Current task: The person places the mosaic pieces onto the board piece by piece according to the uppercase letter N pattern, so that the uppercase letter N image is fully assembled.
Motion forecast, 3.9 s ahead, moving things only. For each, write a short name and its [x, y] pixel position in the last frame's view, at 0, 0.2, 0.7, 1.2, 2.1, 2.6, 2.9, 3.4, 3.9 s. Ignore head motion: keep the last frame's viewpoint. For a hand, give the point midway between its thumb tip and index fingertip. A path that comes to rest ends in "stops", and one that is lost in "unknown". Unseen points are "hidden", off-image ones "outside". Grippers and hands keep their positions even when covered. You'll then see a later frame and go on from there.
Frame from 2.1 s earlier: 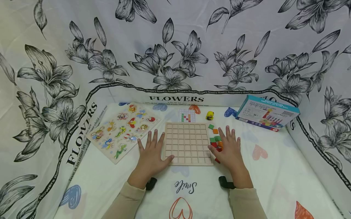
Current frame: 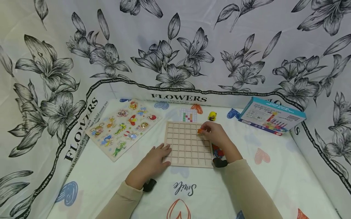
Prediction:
orange square tile: [201, 131] [195, 133] [194, 137] stops
orange square tile: hidden hidden hidden hidden [226, 151] [228, 146] [200, 141] [194, 141] [194, 142]
right hand: [198, 131] [192, 133] [191, 136] [191, 136] [223, 152] [220, 148] [198, 140] [192, 140] [191, 142]

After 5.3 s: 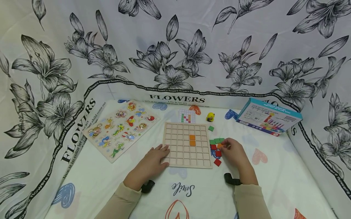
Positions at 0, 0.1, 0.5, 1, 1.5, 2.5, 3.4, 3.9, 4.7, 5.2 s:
orange square tile: [220, 146] [220, 146] [205, 144] [193, 148] stops
red square tile: [218, 154] [218, 154] [218, 154] [218, 154] [218, 154] [218, 153] [193, 152] [193, 155] stops
right hand: [217, 148] [217, 148] [203, 144] [190, 147] [189, 149] [215, 155] [190, 153] [189, 156] [191, 153] [219, 141]

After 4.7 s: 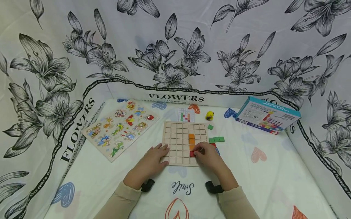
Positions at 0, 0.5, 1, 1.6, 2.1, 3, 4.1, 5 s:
red square tile: [217, 160] [217, 160] [216, 160] [199, 148] [185, 143] [185, 147] stops
right hand: [191, 152] [219, 139] [212, 162] [196, 149] [181, 142] [181, 146] [211, 147] [208, 140]

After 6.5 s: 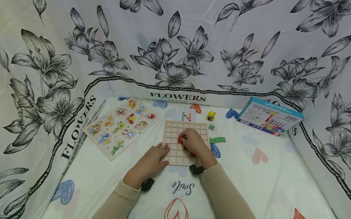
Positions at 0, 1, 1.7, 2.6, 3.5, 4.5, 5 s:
green square tile: [223, 139] [223, 139] [224, 139] [174, 131] [174, 135] stops
right hand: [175, 140] [221, 138] [223, 139] [171, 130] [170, 135] [209, 127] [208, 127]

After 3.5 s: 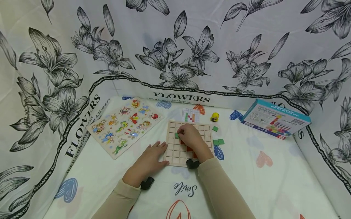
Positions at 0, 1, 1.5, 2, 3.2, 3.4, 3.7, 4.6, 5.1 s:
green square tile: [215, 128] [215, 128] [215, 129] [200, 128] [177, 141] stops
right hand: [173, 135] [212, 128] [212, 129] [196, 127] [173, 141] [173, 141] [173, 141] [203, 133] [219, 141]

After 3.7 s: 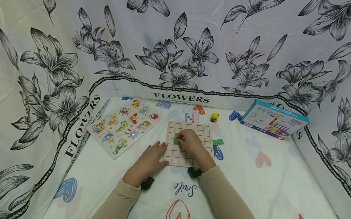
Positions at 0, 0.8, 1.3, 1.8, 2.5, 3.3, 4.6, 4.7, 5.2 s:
green square tile: [220, 142] [220, 142] [220, 142] [222, 142] [185, 144] [176, 147] stops
right hand: [173, 141] [203, 133] [218, 141] [220, 142] [182, 142] [173, 147] [212, 142] [212, 142] [209, 140]

